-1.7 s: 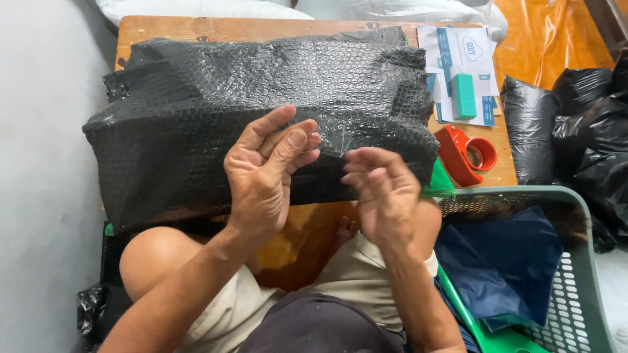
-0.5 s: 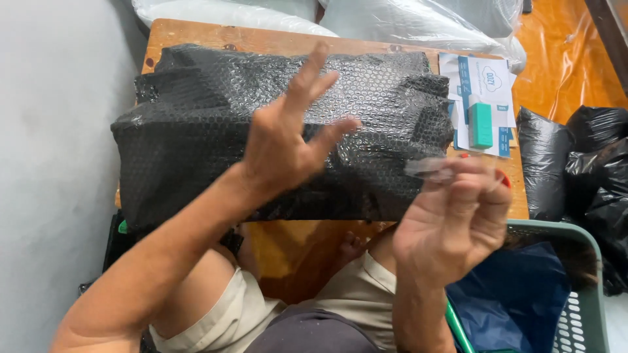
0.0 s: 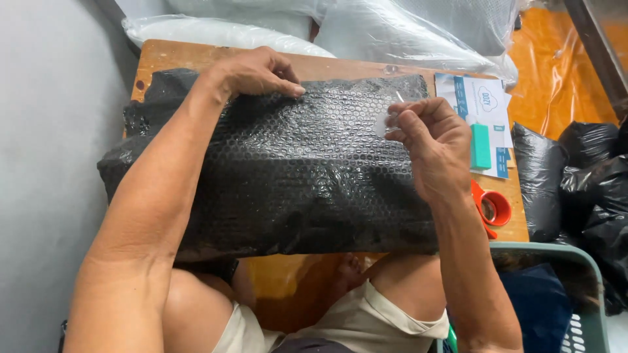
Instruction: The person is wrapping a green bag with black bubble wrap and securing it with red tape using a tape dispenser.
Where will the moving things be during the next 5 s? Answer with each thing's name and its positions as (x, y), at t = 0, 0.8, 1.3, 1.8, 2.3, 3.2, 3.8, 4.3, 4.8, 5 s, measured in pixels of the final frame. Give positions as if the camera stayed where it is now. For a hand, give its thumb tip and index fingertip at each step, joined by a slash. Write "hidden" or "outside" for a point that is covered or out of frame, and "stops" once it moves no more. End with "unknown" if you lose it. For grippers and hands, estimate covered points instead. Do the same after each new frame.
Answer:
black bubble-wrapped green bag: (275, 167) (284, 165) stops
clear tape piece: (389, 118) (311, 66) (310, 69) (306, 85) (309, 91) (301, 90) (301, 96) (297, 89) (300, 87) hidden
left hand: (299, 96)/(298, 88) (298, 98)/(296, 94) (301, 97)/(295, 92) (300, 70)/(292, 90) (295, 96)/(298, 87) (294, 96)/(296, 91) (292, 98)/(294, 92) (292, 100)/(286, 89) (294, 88)/(288, 80) (305, 100)/(288, 87)
right hand: (404, 118)/(412, 115) (316, 61)/(323, 57) (315, 72)/(321, 69) (311, 94)/(316, 86) (315, 82)/(320, 76) (307, 90)/(312, 86) (302, 103)/(317, 88) (301, 99)/(299, 100) (305, 80)/(302, 98) (301, 91)/(319, 75)

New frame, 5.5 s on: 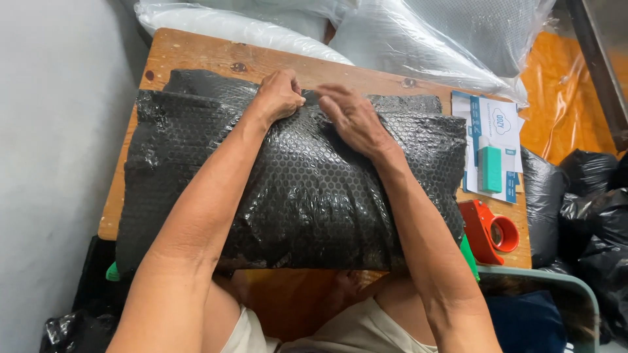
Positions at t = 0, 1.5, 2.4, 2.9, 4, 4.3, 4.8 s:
black bubble-wrapped green bag: (294, 178) (296, 180) (336, 158) (316, 184) (320, 191) (330, 197) (330, 197)
left hand: (301, 105)/(298, 99) (323, 106)/(304, 97) (282, 181)/(279, 197) (316, 216)/(319, 214) (299, 222)/(288, 161) (308, 224)/(296, 168) (266, 194)/(237, 127)
right hand: (321, 96)/(309, 95) (300, 152)/(329, 115) (353, 78)/(366, 50) (300, 144)/(315, 90) (299, 236)/(319, 163) (313, 227)/(322, 162) (329, 187)/(370, 149)

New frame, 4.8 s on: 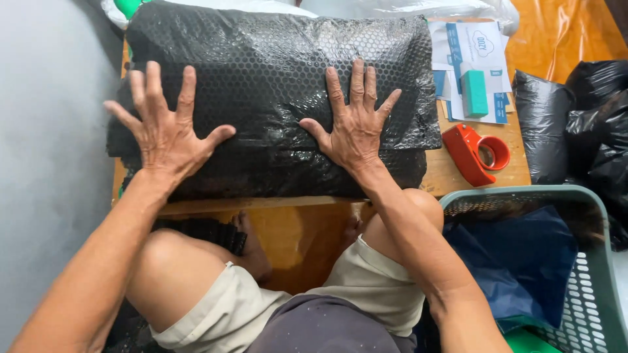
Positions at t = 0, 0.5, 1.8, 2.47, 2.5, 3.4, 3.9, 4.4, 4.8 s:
red tape dispenser: (475, 154) (475, 154) (497, 143) (348, 235) (345, 237) (322, 263) (327, 255) (341, 244) (339, 249)
left hand: (233, 130)/(191, 69) (231, 181)/(198, 114) (121, 136)/(100, 136) (294, 197)/(335, 195) (294, 198)/(332, 196) (281, 213)/(281, 194) (312, 220)/(304, 196) (322, 202)/(313, 181) (306, 187)/(295, 166)
right hand: (299, 119)/(330, 70) (430, 122)/(458, 105) (485, 154)/(501, 152) (347, 257)/(350, 239) (343, 258)/(346, 240) (322, 289)/(325, 273) (325, 277)/(329, 264) (325, 272)/(347, 253) (329, 277)/(346, 258)

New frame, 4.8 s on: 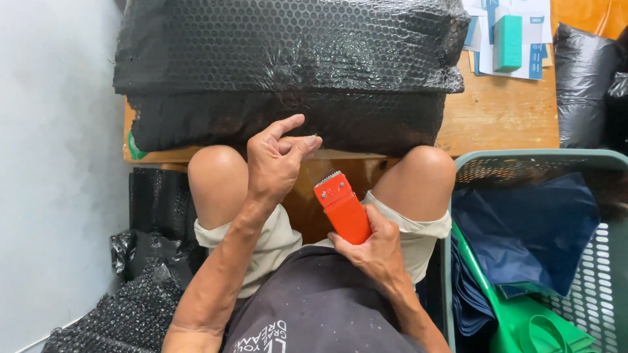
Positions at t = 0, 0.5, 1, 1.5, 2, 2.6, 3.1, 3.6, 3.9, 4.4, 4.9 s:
red tape dispenser: (342, 208) (354, 200) (411, 134) (493, 99) (519, 97) stops
clear tape piece: (316, 157) (342, 153) (373, 149) (410, 145) (424, 160) (459, 189) (458, 110) (432, 98) (435, 98) stops
left hand: (311, 140)/(301, 118) (357, 179)/(359, 158) (424, 212)/(431, 205) (370, 126)/(376, 100) (410, 137)/(415, 112) (440, 75)/(468, 42) (425, 94)/(437, 73) (419, 109)/(460, 36) (422, 113)/(442, 78) (419, 114)/(438, 75) (422, 118)/(446, 49)
right hand: (331, 236)/(350, 219) (331, 219)/(356, 207) (388, 163)/(422, 158) (467, 117)/(500, 107) (431, 163)/(432, 152) (471, 187)/(473, 184) (469, 120)/(464, 113) (450, 107)/(443, 99) (448, 107)/(440, 103) (473, 95)/(457, 100) (432, 79)/(436, 75)

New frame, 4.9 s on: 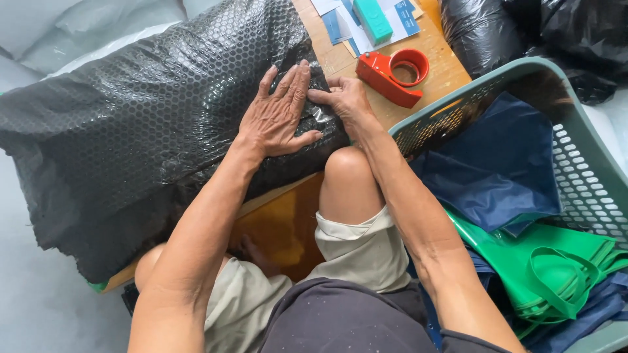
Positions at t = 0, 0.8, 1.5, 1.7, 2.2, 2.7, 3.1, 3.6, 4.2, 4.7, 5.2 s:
black bubble-wrapped green bag: (175, 135) (175, 135) (175, 135) (175, 135) (175, 135) (175, 135) (175, 135) (175, 135) (176, 129) (200, 121) (219, 111)
left hand: (320, 132)/(305, 69) (326, 137)/(311, 67) (328, 140)/(311, 69) (328, 141)/(312, 69) (327, 138)/(308, 68) (328, 141)/(309, 68) (327, 139)/(308, 67) (327, 140)/(309, 66) (119, 104)/(30, 89) (79, 174)/(81, 175) (83, 191)/(82, 196)
right hand: (312, 95)/(317, 89) (314, 120)/(324, 85) (339, 91)/(337, 102) (322, 119)/(320, 105) (338, 115)/(325, 102) (311, 109)/(308, 88) (321, 85)/(315, 91) (315, 113)/(309, 92) (319, 109)/(319, 95) (336, 79)/(350, 65) (397, 102)/(408, 88)

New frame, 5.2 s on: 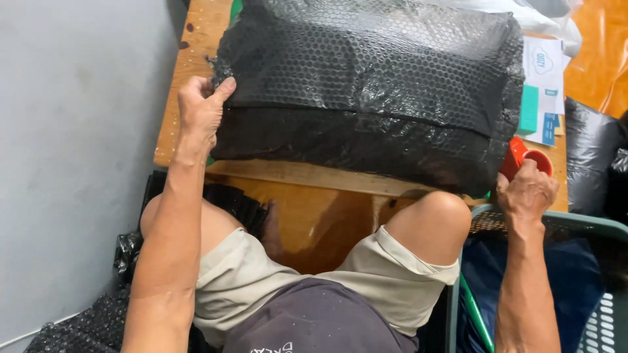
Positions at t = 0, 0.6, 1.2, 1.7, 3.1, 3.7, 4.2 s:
red tape dispenser: (523, 163) (485, 178) (351, 219) (348, 225) (369, 220) (571, 152) (538, 159)
clear tape piece: hidden hidden hidden (342, 185) hidden (372, 199) (360, 187)
left hand: (230, 84)/(222, 86) (212, 86)/(193, 82) (340, 179)/(340, 168) (335, 179)/(335, 164) (375, 239)/(404, 230) (347, 185)/(344, 149) (343, 182)/(332, 145)
right hand: (503, 175)/(522, 170) (476, 201)/(481, 182) (337, 240)/(344, 229) (338, 248)/(346, 231) (354, 250)/(365, 246) (533, 161)/(570, 163) (535, 161)/(554, 151)

